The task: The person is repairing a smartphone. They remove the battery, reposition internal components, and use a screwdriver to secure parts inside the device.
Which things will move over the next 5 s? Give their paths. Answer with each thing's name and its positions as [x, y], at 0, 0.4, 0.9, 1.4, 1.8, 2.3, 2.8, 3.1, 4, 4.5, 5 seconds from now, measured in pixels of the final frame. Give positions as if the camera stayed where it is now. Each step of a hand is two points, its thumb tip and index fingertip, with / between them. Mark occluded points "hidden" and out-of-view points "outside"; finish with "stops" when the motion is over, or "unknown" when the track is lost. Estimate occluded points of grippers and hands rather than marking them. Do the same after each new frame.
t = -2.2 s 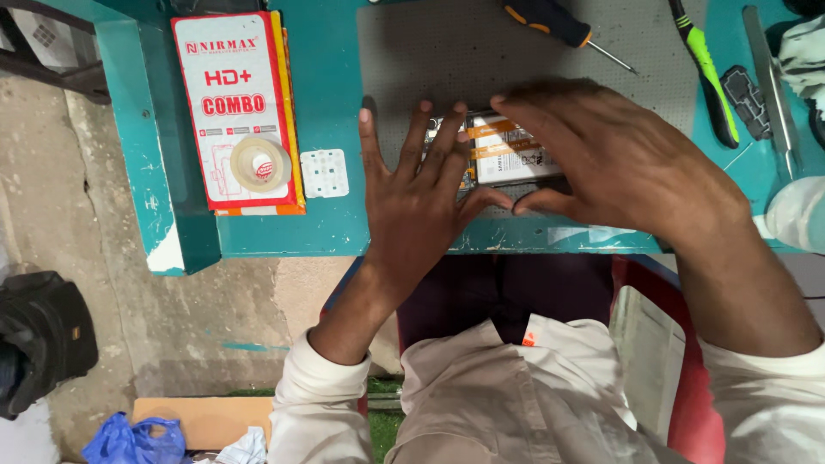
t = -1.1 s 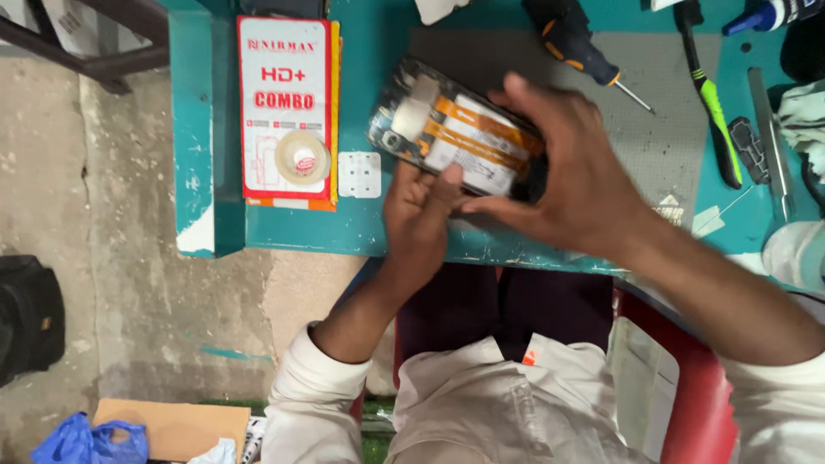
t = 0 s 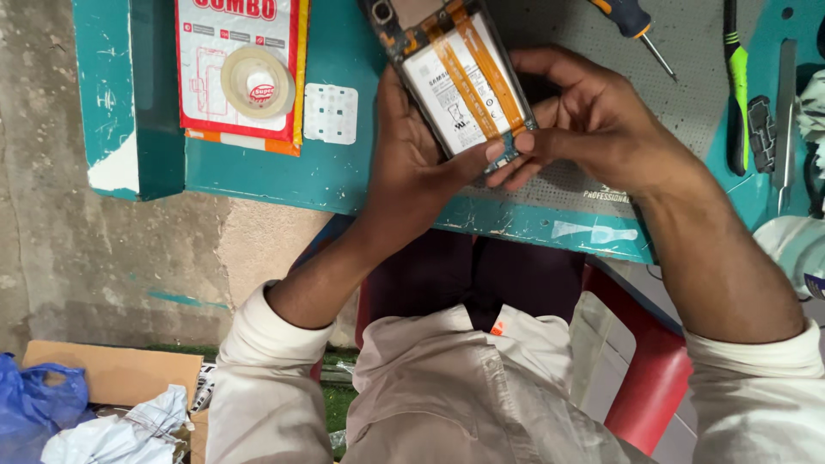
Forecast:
left hand: [492, 144]/[430, 54] [483, 141]/[411, 51] [477, 148]/[401, 52] [478, 149]/[401, 55] [472, 138]/[409, 52] [467, 133]/[411, 53] [466, 126]/[420, 48] [463, 123]/[421, 45] [449, 110]/[415, 42] [447, 113]/[412, 43] [448, 117]/[412, 46]
right hand: [523, 138]/[496, 58] [513, 136]/[494, 59] [511, 134]/[497, 60] [508, 138]/[496, 61] [508, 134]/[498, 57] [504, 135]/[497, 60] [516, 130]/[496, 51] [515, 138]/[496, 51] [524, 151]/[499, 42] [525, 144]/[501, 44] [527, 143]/[501, 56]

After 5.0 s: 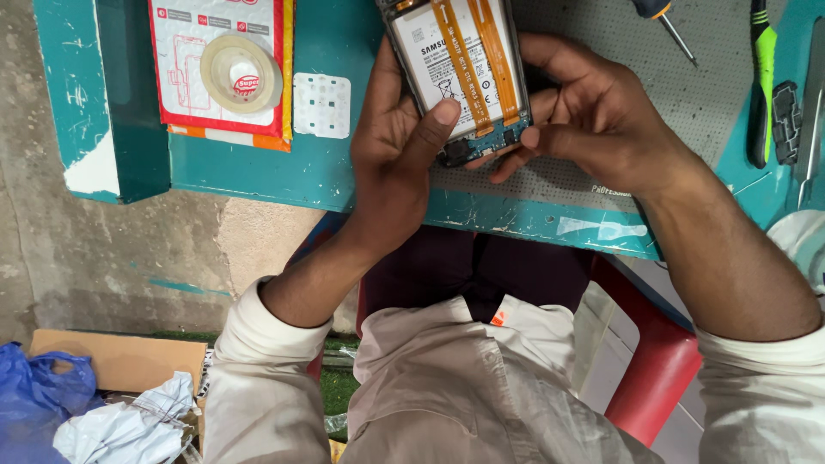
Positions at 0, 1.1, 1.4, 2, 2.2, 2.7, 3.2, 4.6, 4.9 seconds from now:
opened smartphone with exposed battery: [454, 54] [455, 59] [456, 61] [455, 59] [456, 59] [423, 70] [410, 84] [492, 120] [489, 108]
left hand: [449, 109]/[410, 29] [451, 113]/[407, 33] [453, 114]/[411, 35] [453, 113]/[409, 33] [456, 115]/[412, 32] [462, 122]/[450, 93] [442, 107]/[430, 69] [463, 163]/[419, 55] [463, 156]/[412, 46]
right hand: [533, 135]/[507, 39] [538, 133]/[507, 39] [530, 137]/[506, 42] [519, 144]/[501, 40] [520, 145]/[503, 42] [545, 116]/[524, 41] [552, 114]/[526, 49] [601, 142]/[609, 101] [706, 213]/[723, 193]

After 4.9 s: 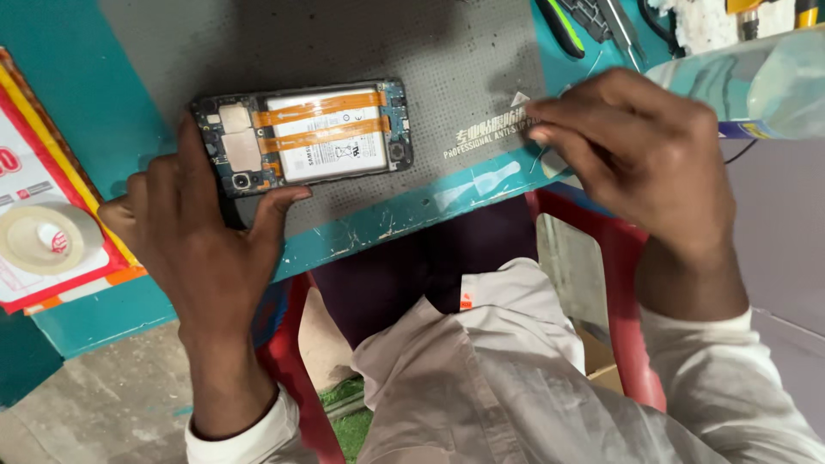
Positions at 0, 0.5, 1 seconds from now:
right hand: [536, 132]/[534, 108] [526, 207]/[532, 160] [554, 165]/[553, 155]

